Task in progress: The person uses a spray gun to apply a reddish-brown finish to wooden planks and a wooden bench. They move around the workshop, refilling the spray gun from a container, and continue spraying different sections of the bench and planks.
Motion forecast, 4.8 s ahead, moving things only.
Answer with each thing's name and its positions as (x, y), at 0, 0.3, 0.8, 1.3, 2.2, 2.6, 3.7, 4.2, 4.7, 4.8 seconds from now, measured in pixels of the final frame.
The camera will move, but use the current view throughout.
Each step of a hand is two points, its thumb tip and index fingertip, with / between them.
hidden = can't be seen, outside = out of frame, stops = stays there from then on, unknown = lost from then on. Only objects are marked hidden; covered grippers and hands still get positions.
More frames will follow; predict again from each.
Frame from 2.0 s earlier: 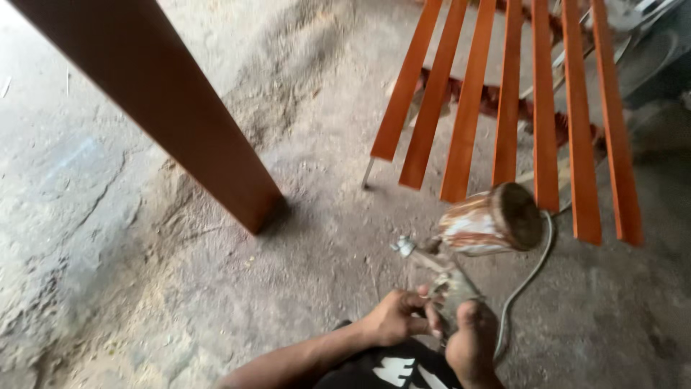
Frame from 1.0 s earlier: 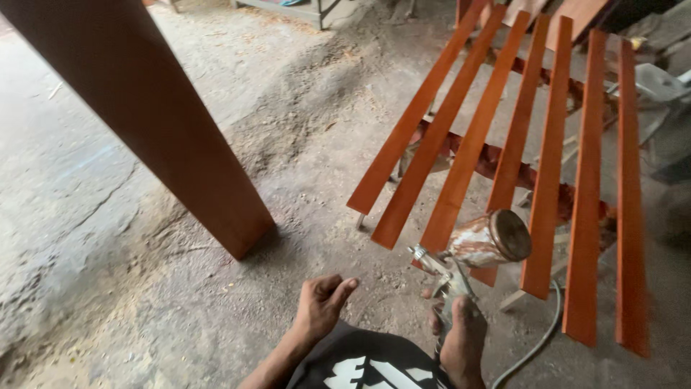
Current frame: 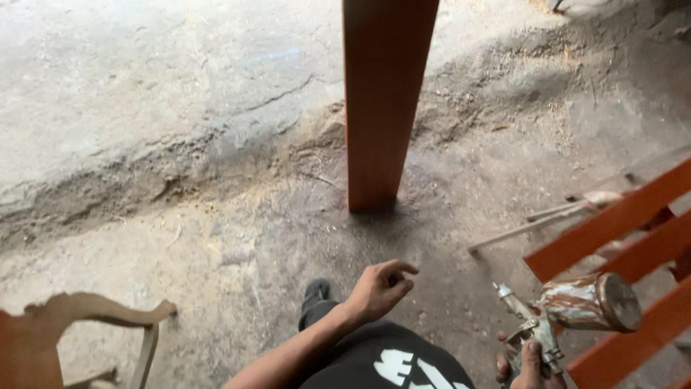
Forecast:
spray gun with paint cup: (553, 319) (493, 263) (447, 231) (446, 262) (542, 369) outside (422, 293) (344, 298) (299, 293) (298, 293)
left hand: (410, 282)/(410, 277) (352, 238)/(348, 242) (346, 236)/(349, 232) (362, 249)/(369, 249) (436, 311)/(438, 309) (478, 362)/(479, 361) (334, 326)/(329, 330) (288, 354)/(298, 334) (259, 340)/(267, 330) (258, 339)/(266, 328)
right hand: (536, 337)/(527, 326) (475, 282)/(468, 284) (424, 261)/(422, 263) (417, 289)/(417, 283) (497, 383)/(491, 375) outside (396, 323)/(397, 314) (333, 348)/(334, 336) (293, 345)/(295, 332) (290, 344)/(291, 333)

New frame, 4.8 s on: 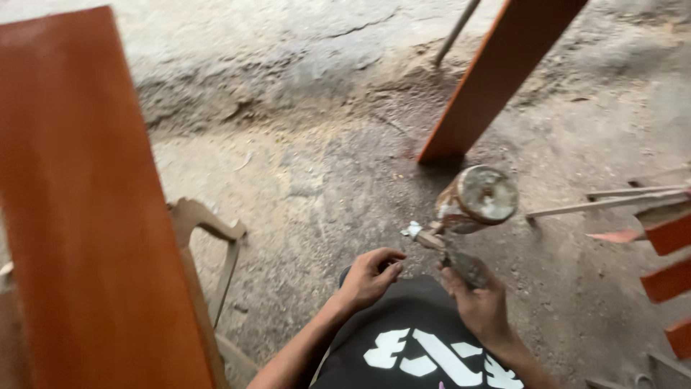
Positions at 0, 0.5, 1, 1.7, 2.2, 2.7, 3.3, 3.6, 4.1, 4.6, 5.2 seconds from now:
spray gun with paint cup: (456, 227) (438, 222) (455, 220) (521, 189) (532, 197) (464, 219) (457, 215) (449, 210) (466, 219) (505, 222) (613, 250)
left hand: (399, 265)/(402, 257) (386, 264)/(389, 264) (380, 254)/(371, 273) (427, 254)/(431, 238) (431, 251)/(435, 246) (419, 253)/(425, 249) (413, 258)/(418, 249) (419, 259)/(423, 250) (434, 264)/(441, 258) (464, 262)/(468, 259) (546, 277)/(546, 279)
right hand: (447, 273)/(444, 263) (435, 265)/(433, 257) (447, 268)/(447, 258) (494, 228)/(493, 229) (504, 235)/(493, 236) (455, 263)/(455, 256) (449, 258)/(444, 253) (447, 259)/(442, 259) (456, 266)/(453, 258) (490, 267)/(486, 260) (583, 286)/(575, 278)

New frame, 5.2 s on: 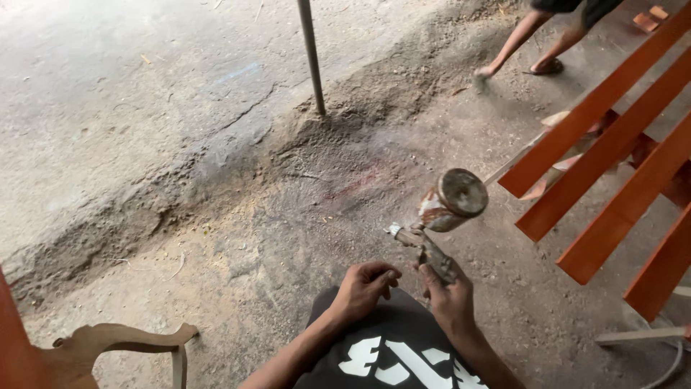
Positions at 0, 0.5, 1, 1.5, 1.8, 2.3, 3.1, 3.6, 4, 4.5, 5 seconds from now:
spray gun with paint cup: (435, 225) (529, 251) (501, 233) (506, 285) (564, 346) outside outside outside outside outside outside
left hand: (393, 273)/(399, 274) (429, 254)/(431, 263) (423, 226)/(413, 234) (431, 250)/(425, 256) (461, 250)/(459, 253) (584, 337)/(577, 336) outside outside outside outside outside
right hand: (424, 268)/(420, 262) (497, 278)/(490, 278) (470, 259)/(469, 257) (464, 302)/(470, 300) (516, 346)/(518, 345) outside outside outside outside outside outside

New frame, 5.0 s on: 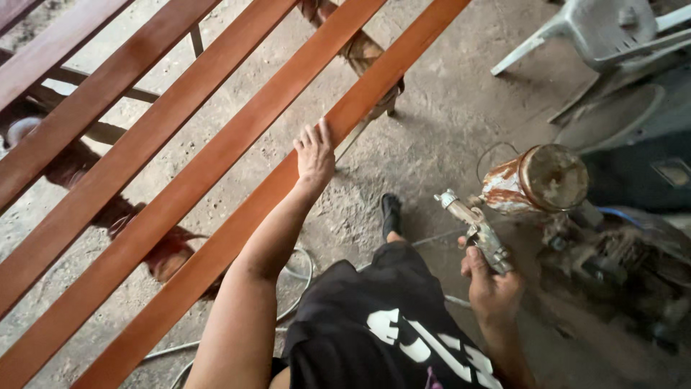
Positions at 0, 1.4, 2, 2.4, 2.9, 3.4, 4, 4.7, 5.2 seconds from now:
spray gun with paint cup: (497, 205) (488, 67) (455, 62) (440, 50) (439, 52) (470, 54) (455, 75) (441, 85) (460, 91)
long reddish-brown wooden slat: (297, 168) (287, 144) (271, 167) (310, 52) stops
long reddish-brown wooden slat: (216, 162) (216, 162) (216, 162) (216, 162) (216, 162) (216, 162) (292, 132) (301, 143) (313, 111)
left hand: (326, 143)/(320, 112) (316, 143)/(309, 139) (306, 175)/(288, 151) (286, 152)/(244, 124) (266, 165)/(228, 127) (247, 184)/(217, 157) (282, 126)/(285, 110) (311, 136)/(310, 100) (341, 96)/(342, 55)
right hand: (474, 250)/(468, 242) (486, 97)/(486, 80) (458, 94)/(455, 89) (440, 91)/(436, 84) (441, 94)/(438, 87) (458, 99)/(453, 100) (445, 118)/(442, 117) (435, 127)/(432, 125) (449, 134)/(445, 131)

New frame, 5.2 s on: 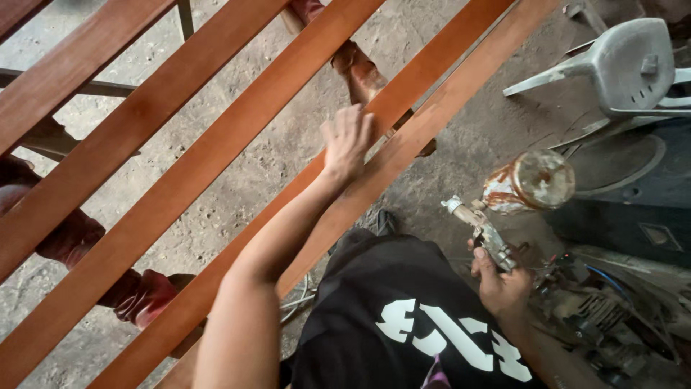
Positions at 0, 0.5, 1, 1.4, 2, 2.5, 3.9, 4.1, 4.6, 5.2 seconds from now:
spray gun with paint cup: (497, 205) (489, 193) (488, 195) (489, 196) (479, 192) (480, 189) (458, 140) (449, 144) (415, 142) (426, 131)
long reddish-brown wooden slat: (329, 168) (296, 174) (272, 178) (270, 189) (275, 193) (275, 187) (282, 183) stops
long reddish-brown wooden slat: (211, 157) (211, 157) (211, 157) (211, 157) (211, 157) (211, 157) (211, 157) (211, 157) (199, 145) (211, 175)
left hand: (359, 152)/(365, 112) (297, 185)/(293, 173) (276, 210)/(252, 167) (265, 221)/(247, 189) (275, 217)/(258, 186) (276, 213)/(255, 182) (289, 80)/(279, 43) (236, 132)/(223, 92) (188, 174)/(200, 138) (193, 199)/(207, 177)
right hand: (480, 250)/(476, 242) (475, 236)/(471, 230) (474, 239)/(471, 233) (471, 240)/(467, 234) (466, 235)/(463, 228) (465, 230)/(462, 224) (438, 192)/(434, 186) (435, 192)/(434, 186) (408, 187)/(407, 180) (418, 177)/(416, 171)

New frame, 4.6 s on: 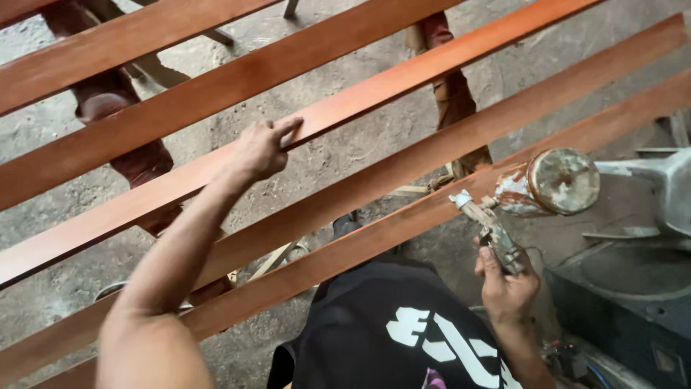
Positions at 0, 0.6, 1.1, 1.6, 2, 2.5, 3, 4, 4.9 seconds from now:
spray gun with paint cup: (507, 211) (521, 204) (528, 201) (513, 201) (503, 194) (499, 192) (497, 182) (471, 135) (335, 253)
long reddish-brown wooden slat: (297, 128) (296, 150) (307, 143) (324, 133) (292, 141) (243, 159) stops
left hand: (276, 149)/(299, 120) (274, 175)/(290, 157) (282, 160)/(295, 159) (324, 169)/(310, 114) (313, 161)/(303, 118) (231, 100)/(174, 103) (248, 113)/(189, 101) (86, 139)/(17, 133) (365, 286)/(364, 277)
right hand: (484, 249)/(484, 240) (495, 243)/(495, 235) (498, 243)/(499, 235) (491, 241)/(491, 233) (482, 234)/(478, 228) (476, 233)/(477, 230) (476, 222)/(483, 205) (449, 167)/(446, 172) (335, 315)/(337, 261)

